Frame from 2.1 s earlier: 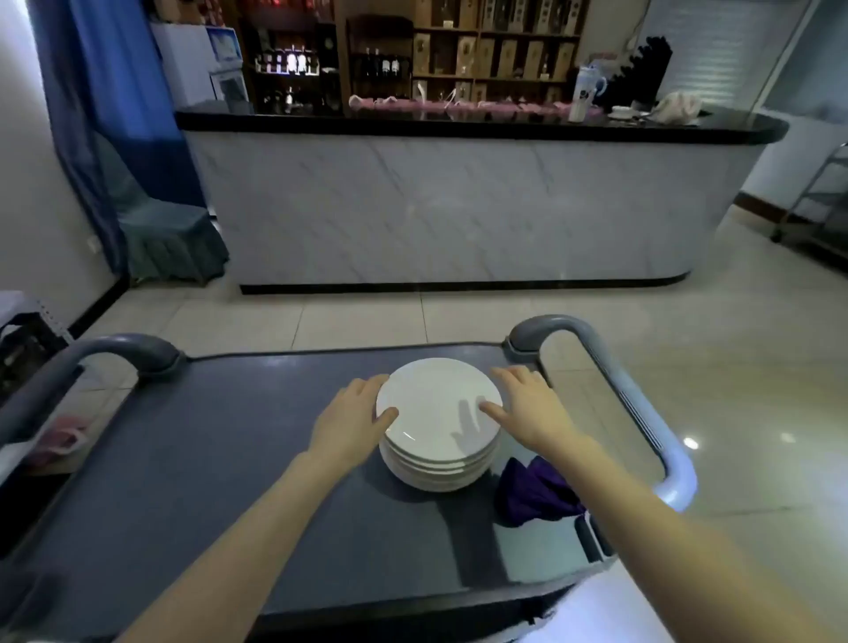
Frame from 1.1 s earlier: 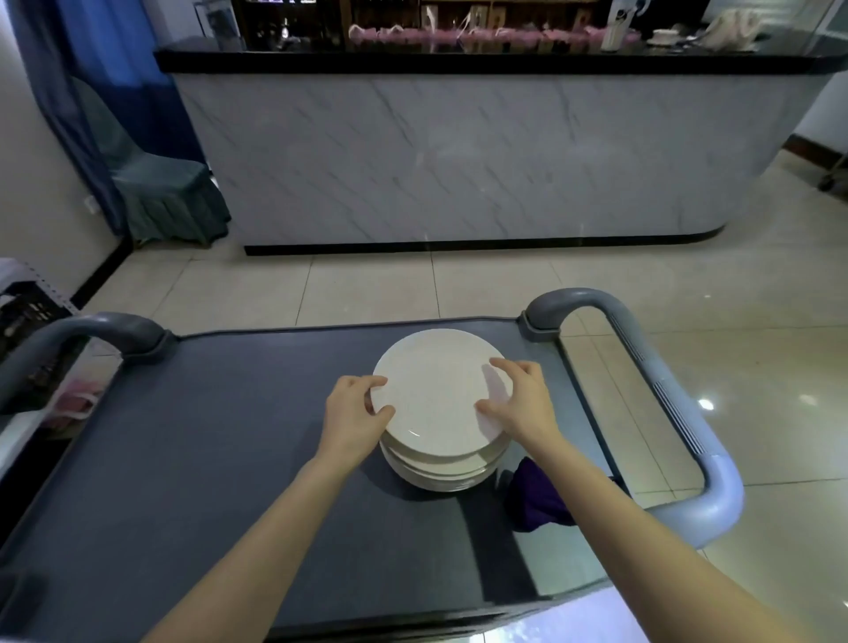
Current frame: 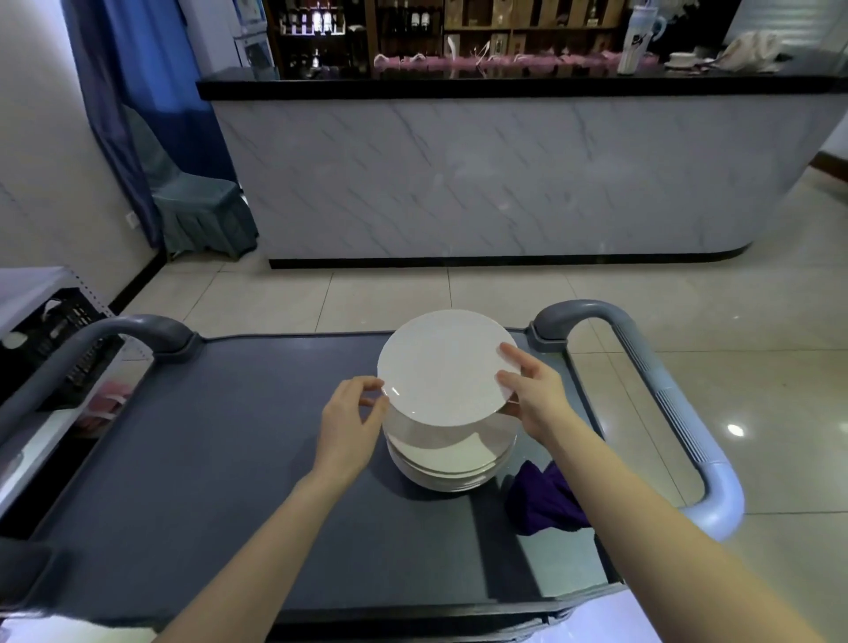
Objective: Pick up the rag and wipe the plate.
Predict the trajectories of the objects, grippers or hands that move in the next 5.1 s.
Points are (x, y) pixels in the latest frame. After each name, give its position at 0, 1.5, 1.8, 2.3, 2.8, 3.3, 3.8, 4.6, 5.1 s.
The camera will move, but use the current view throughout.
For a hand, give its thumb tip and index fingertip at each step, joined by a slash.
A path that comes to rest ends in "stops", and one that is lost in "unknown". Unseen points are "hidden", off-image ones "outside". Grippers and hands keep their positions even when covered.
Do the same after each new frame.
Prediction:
white round plate: (448, 367) (514, 382) (436, 381) (330, 389) (302, 400) (305, 395) (307, 390) (322, 362) (302, 382)
purple rag: (545, 500) (528, 528) (383, 493) (226, 448) (211, 418) (236, 366) (282, 390) (263, 378) (281, 360)
left hand: (383, 396)/(384, 386) (534, 523)/(534, 489) (387, 464)/(372, 466) (216, 434)/(204, 415) (195, 388)/(186, 404) (270, 370)/(264, 367) (299, 419)/(316, 384) (287, 399)/(297, 362) (322, 375)/(331, 335)
right hand: (499, 378)/(499, 349) (567, 394)/(565, 360) (486, 387)/(482, 351) (378, 386)/(375, 354) (343, 400)/(347, 369) (338, 393)/(346, 357) (342, 392)/(342, 353) (357, 368)/(362, 328) (335, 384)/(329, 348)

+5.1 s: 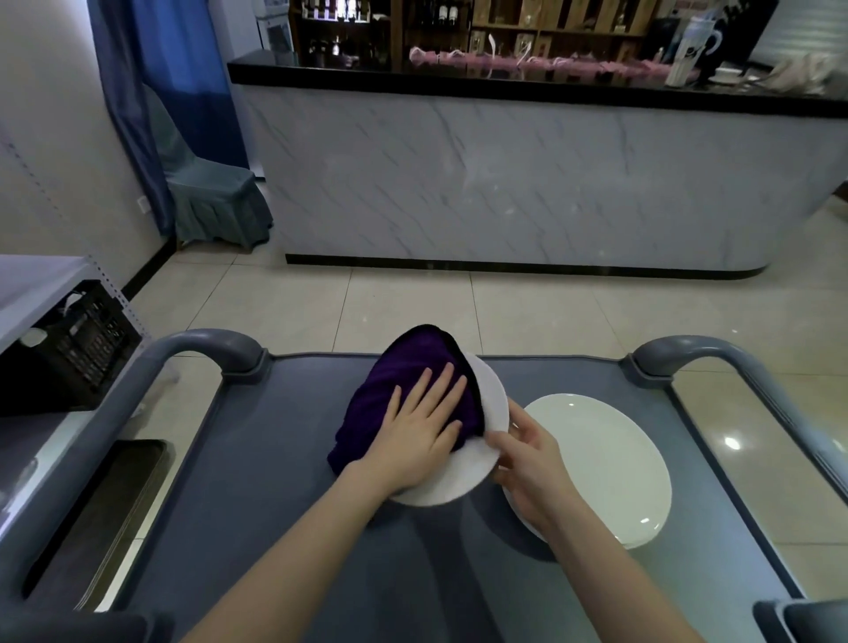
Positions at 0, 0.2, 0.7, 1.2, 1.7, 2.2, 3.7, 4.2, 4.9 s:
white round plate: (444, 432) (447, 431) (450, 397) (440, 443) (464, 438) (449, 415) (444, 429) (454, 440) (451, 458)
purple rag: (404, 400) (404, 405) (400, 425) (397, 426) (390, 443) (379, 445) (370, 457) (377, 447) (368, 465)
left hand: (453, 420)/(461, 374) (437, 418)/(438, 369) (450, 448)/(460, 402) (438, 384)/(430, 342) (419, 385)/(422, 373) (388, 375)/(387, 384) (379, 385)/(383, 384) (405, 374)/(402, 378) (417, 389)/(408, 391)
right hand: (481, 436)/(473, 394) (492, 438)/(487, 391) (487, 416)/(489, 376) (486, 427)/(460, 376) (461, 379)/(449, 372) (492, 362)/(482, 351) (478, 357)/(481, 391) (456, 358)/(457, 378) (458, 374)/(449, 388)

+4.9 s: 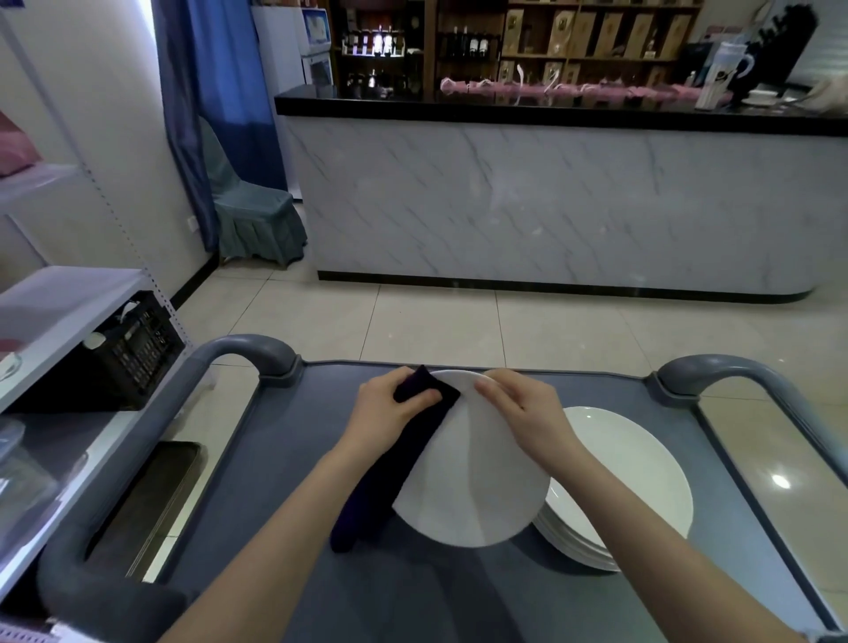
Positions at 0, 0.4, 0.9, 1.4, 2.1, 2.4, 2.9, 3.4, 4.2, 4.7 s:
white round plate: (469, 457) (447, 426) (450, 436) (464, 432) (449, 410) (463, 440) (458, 413) (461, 399) (456, 395) (466, 441)
purple rag: (391, 460) (379, 466) (377, 455) (387, 461) (391, 468) (384, 443) (391, 455) (391, 450) (402, 457) (381, 453)
left hand: (439, 391)/(430, 393) (387, 388)/(384, 403) (397, 378)/(388, 392) (412, 379)/(401, 385) (390, 381)/(386, 390) (428, 380)/(411, 387) (406, 378)/(400, 381) (407, 370)/(397, 380) (399, 382)/(393, 392) (427, 383)/(410, 384)
right hand: (477, 378)/(469, 391) (495, 370)/(493, 383) (471, 363)/(487, 394) (482, 362)/(498, 388) (490, 365)/(494, 371) (466, 367)/(480, 390) (506, 364)/(502, 387) (511, 355)/(512, 390) (514, 357)/(505, 384) (468, 366)/(498, 393)

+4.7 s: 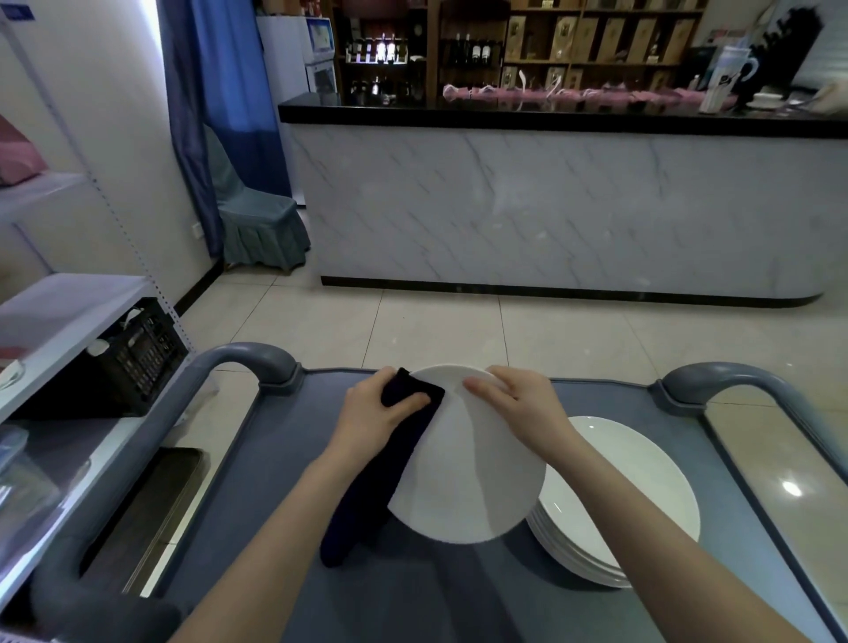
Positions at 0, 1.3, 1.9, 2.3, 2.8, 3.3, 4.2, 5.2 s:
white round plate: (465, 453) (454, 442) (444, 399) (454, 422) (453, 425) (442, 379) (441, 386) (450, 398)
purple rag: (379, 465) (374, 470) (387, 473) (376, 459) (383, 471) (427, 476) (420, 488) (395, 474)
left hand: (426, 393)/(408, 395) (408, 394)/(397, 392) (399, 393)/(385, 385) (407, 383)/(398, 374) (403, 391)/(393, 380) (408, 398)/(384, 393) (404, 410)/(389, 405) (355, 378)/(364, 387)
right hand: (467, 376)/(498, 404) (470, 380)/(472, 366) (507, 358)/(494, 380) (481, 347)/(498, 384) (477, 367)/(476, 367) (508, 363)/(493, 365) (503, 365)/(491, 371) (457, 427)/(431, 404)

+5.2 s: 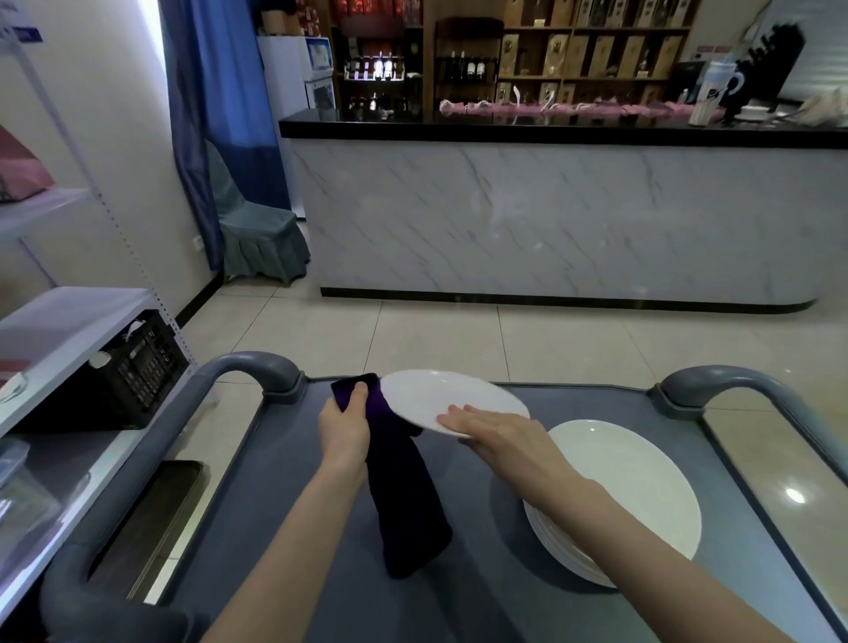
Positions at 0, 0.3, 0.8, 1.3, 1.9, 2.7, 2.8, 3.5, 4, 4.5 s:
white round plate: (453, 402) (456, 417) (485, 413) (492, 401) (496, 397) (509, 404) (503, 414) (452, 411) (349, 490) (311, 495)
purple rag: (400, 477) (411, 443) (437, 404) (447, 424) (447, 427) (458, 448) (461, 426) (460, 505) stops
left hand: (360, 384)/(369, 392) (414, 379)/(406, 366) (478, 423)/(485, 378) (493, 442)/(493, 395) (486, 451)/(486, 401) (504, 451)/(503, 404) (502, 433)/(503, 388) (385, 435)/(404, 433) (288, 516)/(277, 491) (252, 523)/(236, 495)
right hand: (461, 430)/(435, 407) (464, 416)/(456, 412) (508, 397)/(488, 397) (523, 386)/(505, 386) (530, 379)/(514, 380) (537, 393)/(520, 393) (528, 401)/(510, 399) (472, 441)/(455, 418) (377, 554)/(353, 498) (367, 507)/(357, 470)

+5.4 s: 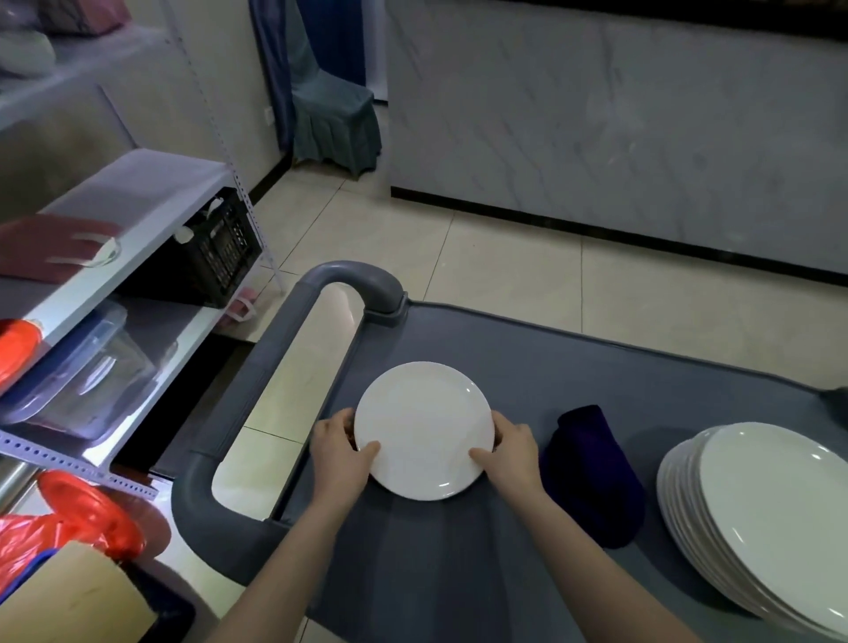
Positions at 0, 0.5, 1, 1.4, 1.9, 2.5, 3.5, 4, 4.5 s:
white round plate: (788, 525) (788, 525) (788, 525) (785, 521) (772, 492) (716, 461) (701, 464) (708, 468) (723, 461)
purple rag: (592, 476) (592, 476) (592, 476) (592, 476) (592, 476) (592, 476) (604, 453) (678, 484) (688, 469)
left hand: (375, 447)/(359, 416) (591, 423)/(599, 413) (764, 521)/(714, 449) (726, 502)/(702, 457) (694, 481)/(685, 442) (585, 435)/(581, 406) (584, 347)/(558, 354) (684, 494)/(697, 444) (745, 505)/(774, 452)
right hand: (478, 454)/(477, 427) (700, 444)/(695, 427) (844, 542)/outside outside outside (795, 475)/(798, 435) (789, 471)/(782, 439) (779, 478)/(776, 443) (789, 470)/(774, 442)

